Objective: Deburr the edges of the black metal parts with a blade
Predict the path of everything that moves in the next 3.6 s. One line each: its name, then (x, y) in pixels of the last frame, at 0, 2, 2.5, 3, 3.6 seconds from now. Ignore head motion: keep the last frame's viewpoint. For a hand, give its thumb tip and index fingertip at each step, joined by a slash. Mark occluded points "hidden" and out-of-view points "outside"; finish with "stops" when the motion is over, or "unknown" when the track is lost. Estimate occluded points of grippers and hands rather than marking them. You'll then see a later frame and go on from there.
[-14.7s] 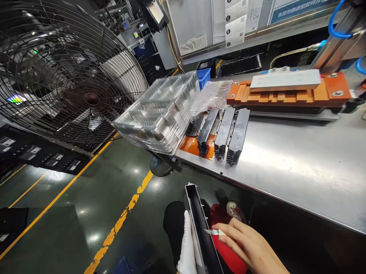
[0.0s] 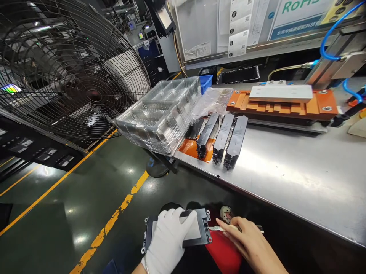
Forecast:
black metal housing with grey panel: (176, 231) (177, 239) stops
silver deburring knife: (222, 229) hidden hidden (222, 243) (221, 232)
left hand: (178, 235)/(194, 214) (178, 245)/(195, 219) stops

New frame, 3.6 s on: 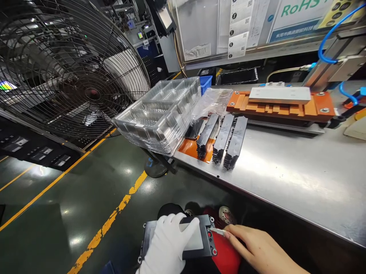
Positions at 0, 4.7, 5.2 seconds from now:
black metal housing with grey panel: (177, 239) hidden (186, 228)
silver deburring knife: (222, 232) (219, 230) (214, 236)
right hand: (225, 233)/(223, 242) (213, 243)/(220, 234) (219, 237)/(215, 239)

